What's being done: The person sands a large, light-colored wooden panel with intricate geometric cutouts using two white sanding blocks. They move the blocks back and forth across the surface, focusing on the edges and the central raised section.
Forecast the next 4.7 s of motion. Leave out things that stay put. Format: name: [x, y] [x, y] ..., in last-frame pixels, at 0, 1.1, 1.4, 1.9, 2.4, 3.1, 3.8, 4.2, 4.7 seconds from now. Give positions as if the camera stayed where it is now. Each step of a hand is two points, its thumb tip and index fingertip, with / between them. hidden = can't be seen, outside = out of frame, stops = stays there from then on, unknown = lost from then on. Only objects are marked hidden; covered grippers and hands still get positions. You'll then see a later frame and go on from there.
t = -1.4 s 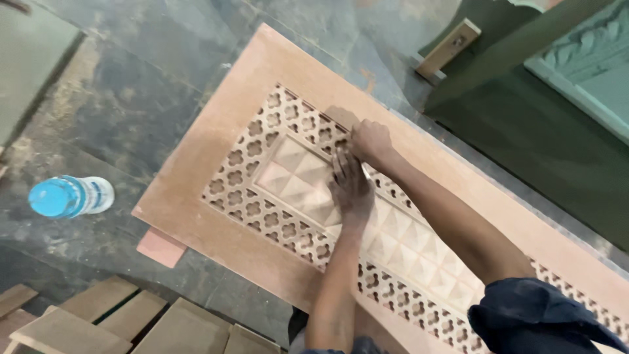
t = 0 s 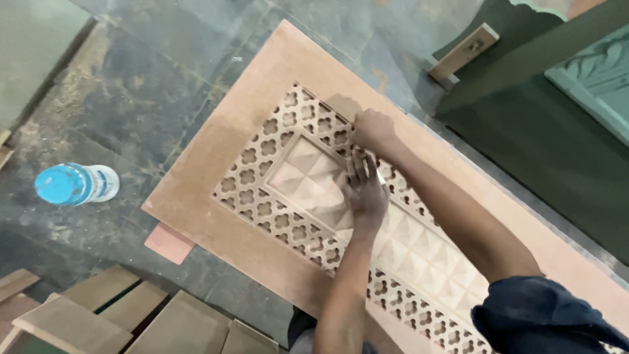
small dark piece of sandpaper: [353, 128] [333, 114] [334, 115] [318, 100] [319, 97] [389, 192] [459, 286] [453, 347] [480, 346]
left hand: [383, 181]/[366, 152] [329, 129]/[316, 111] [325, 130]/[311, 112] [330, 126]/[312, 111] [326, 134]/[312, 113] [329, 137]/[309, 110] [335, 131]/[319, 110] [444, 318]/[448, 308] [478, 337]/[477, 334]
right hand: [355, 130]/[361, 128] [337, 124]/[342, 122] [336, 128]/[347, 119] [323, 107]/[328, 106] [321, 105]/[327, 98] [294, 92]/[297, 88] [460, 289]/[453, 286] [455, 347]/[454, 333] [490, 348]/[492, 323]

